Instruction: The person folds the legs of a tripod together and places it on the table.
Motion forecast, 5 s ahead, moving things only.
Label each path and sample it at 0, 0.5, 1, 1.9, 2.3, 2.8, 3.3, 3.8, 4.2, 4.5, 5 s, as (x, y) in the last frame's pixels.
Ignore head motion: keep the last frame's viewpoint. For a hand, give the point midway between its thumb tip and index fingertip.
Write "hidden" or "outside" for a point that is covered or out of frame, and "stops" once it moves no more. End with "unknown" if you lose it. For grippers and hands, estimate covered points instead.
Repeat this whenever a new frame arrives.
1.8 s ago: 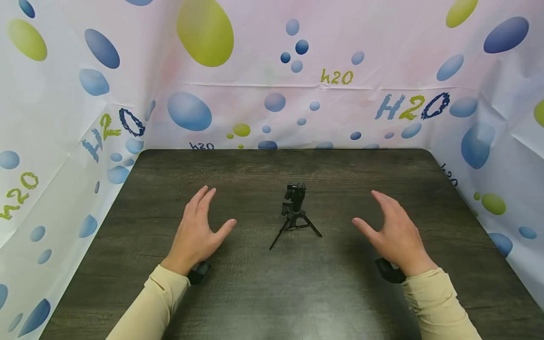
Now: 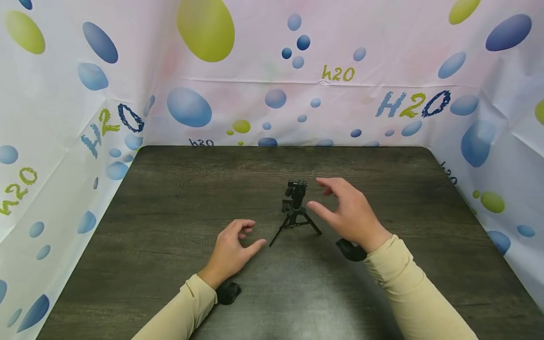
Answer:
left hand: (259, 235) (270, 240) (273, 241) stops
right hand: (313, 193) (304, 190) (299, 188) (299, 191) (297, 191) (296, 192) (296, 193) stops

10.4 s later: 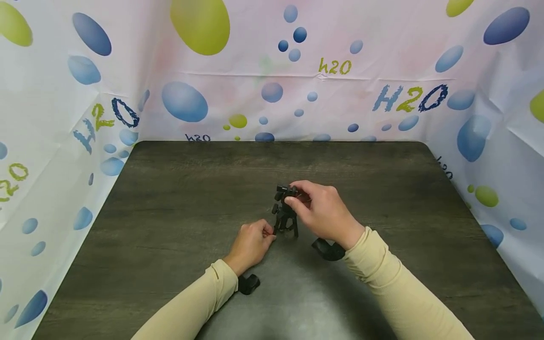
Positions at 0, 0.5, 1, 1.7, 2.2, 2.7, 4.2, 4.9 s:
left hand: (273, 238) (274, 238) (273, 239) (274, 239) (273, 239) (273, 238) (272, 236) (270, 227)
right hand: (287, 196) (289, 201) (297, 229) (298, 234) (298, 234) (296, 234) (293, 236) (285, 243)

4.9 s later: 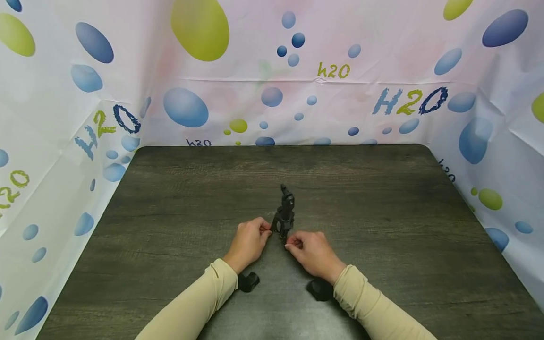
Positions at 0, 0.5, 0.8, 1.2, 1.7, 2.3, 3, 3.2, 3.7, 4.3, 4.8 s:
left hand: (271, 231) (270, 231) (275, 238) (283, 243) (280, 240) (275, 232) stops
right hand: (286, 247) (287, 244) (297, 234) (295, 229) (296, 230) (295, 234) stops

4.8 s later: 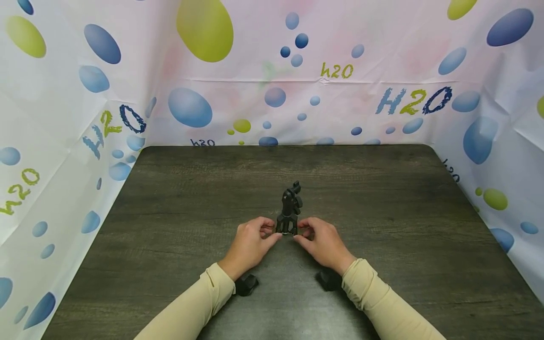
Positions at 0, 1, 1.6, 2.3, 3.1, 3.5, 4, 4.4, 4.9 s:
small black tripod: (289, 212) (289, 211) (290, 211) (290, 212) (288, 208) (286, 209) (286, 214) (286, 218) (287, 227)
right hand: (295, 233) (293, 232) (293, 235) (292, 238) (301, 232) (313, 226) (322, 224) (324, 227) (324, 231)

